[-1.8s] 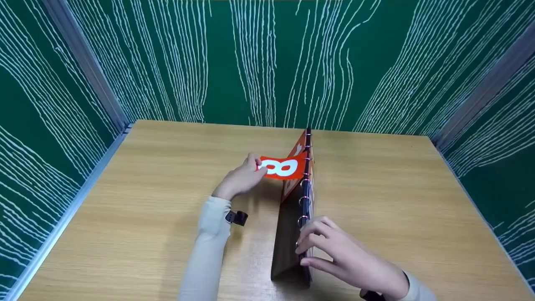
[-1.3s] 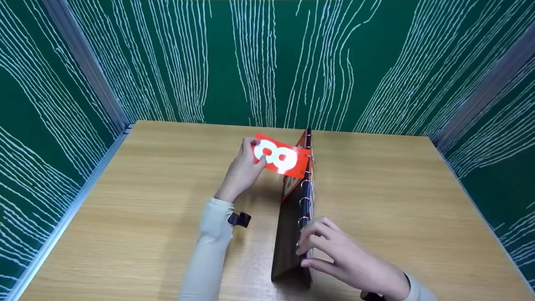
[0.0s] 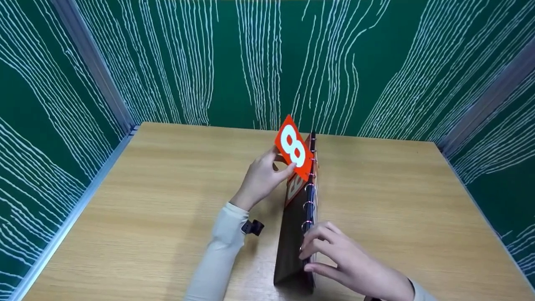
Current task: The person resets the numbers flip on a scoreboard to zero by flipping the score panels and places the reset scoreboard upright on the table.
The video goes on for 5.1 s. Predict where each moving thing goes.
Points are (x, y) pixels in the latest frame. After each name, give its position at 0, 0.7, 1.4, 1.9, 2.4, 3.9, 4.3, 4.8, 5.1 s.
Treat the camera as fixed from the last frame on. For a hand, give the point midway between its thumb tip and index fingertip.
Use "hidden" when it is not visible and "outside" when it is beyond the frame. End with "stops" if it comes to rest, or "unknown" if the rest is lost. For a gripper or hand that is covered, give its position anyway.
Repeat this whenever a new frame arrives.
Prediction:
red score card with white 8 and 9: (293, 148) (304, 145) (333, 151) (334, 182) hidden hidden hidden hidden hidden
left hand: (303, 153) (316, 162) (326, 170) (326, 173) (326, 173) (309, 164) (307, 172) (309, 180) (308, 181)

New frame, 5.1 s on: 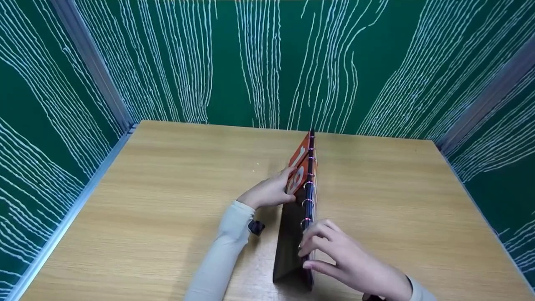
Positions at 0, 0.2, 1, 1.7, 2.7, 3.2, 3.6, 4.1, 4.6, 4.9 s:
red score card with white 9 and 0: (297, 178) (297, 178) (298, 178) (297, 176) (290, 173) (288, 171) (287, 169) (283, 160) (282, 155) (285, 152)
left hand: (308, 179) (306, 179) (308, 181) (307, 180) (294, 177) (287, 173) (282, 170) (273, 152) (272, 141) (276, 137)

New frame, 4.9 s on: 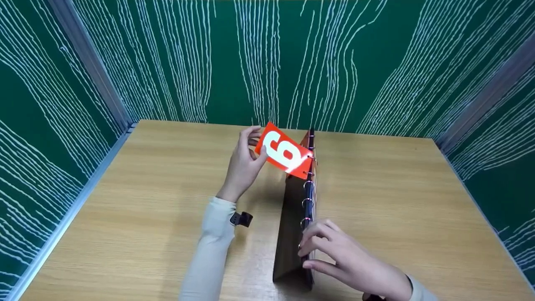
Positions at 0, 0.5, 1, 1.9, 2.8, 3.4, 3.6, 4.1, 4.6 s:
red score card with white 9 and 0: (284, 151) (292, 146) (300, 143) (338, 152) hidden hidden hidden hidden hidden
red score card with white 1 and 2: (306, 140) (306, 140) (306, 140) (306, 140) (306, 140) (306, 140) (306, 140) (306, 140) (302, 153)
left hand: (276, 136) (294, 143) (311, 153) (327, 169) (328, 172) (328, 172) (328, 171) (319, 160) (309, 162)

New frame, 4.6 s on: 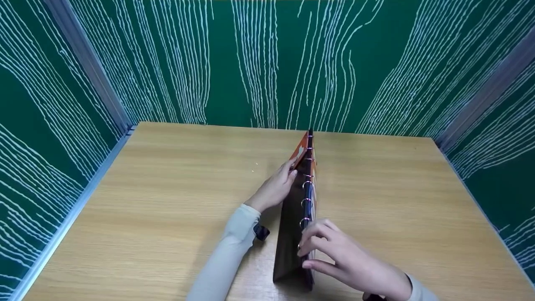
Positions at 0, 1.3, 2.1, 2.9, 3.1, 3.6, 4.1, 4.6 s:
left hand: (308, 162) (302, 171) (300, 171) (295, 171) stops

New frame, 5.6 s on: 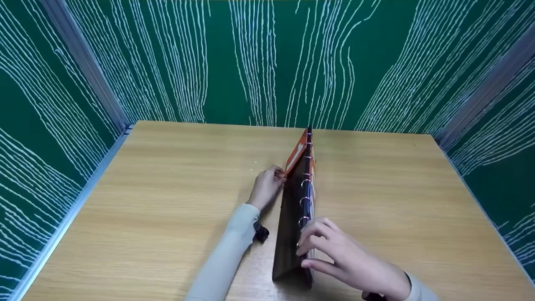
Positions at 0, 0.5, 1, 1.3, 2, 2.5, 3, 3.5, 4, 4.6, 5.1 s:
red score card with white 1 and 2: (296, 153) (296, 153) (294, 154) (295, 153) (295, 154) (294, 155) (291, 153) (286, 147) (280, 136) (281, 130) (288, 123)
left hand: (296, 175) (294, 173) (292, 173) (293, 173) (293, 173) (289, 169) (282, 161) (276, 149) (270, 136) (273, 130) (290, 128)

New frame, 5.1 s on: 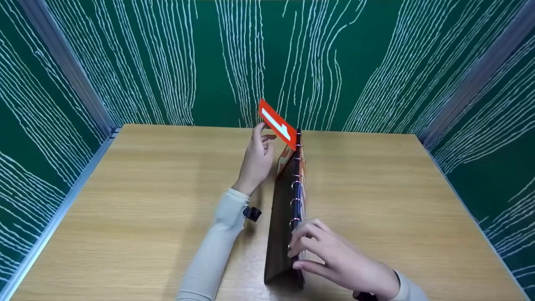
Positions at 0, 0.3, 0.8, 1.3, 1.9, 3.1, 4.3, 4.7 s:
red score card with white 1 and 2: (278, 125) (282, 122) (291, 120) (302, 118) (321, 150) (320, 151) (304, 161) (304, 161)
left hand: (280, 130) (289, 131) (299, 138) (305, 142) (311, 152) (314, 156) (309, 154) (308, 152)

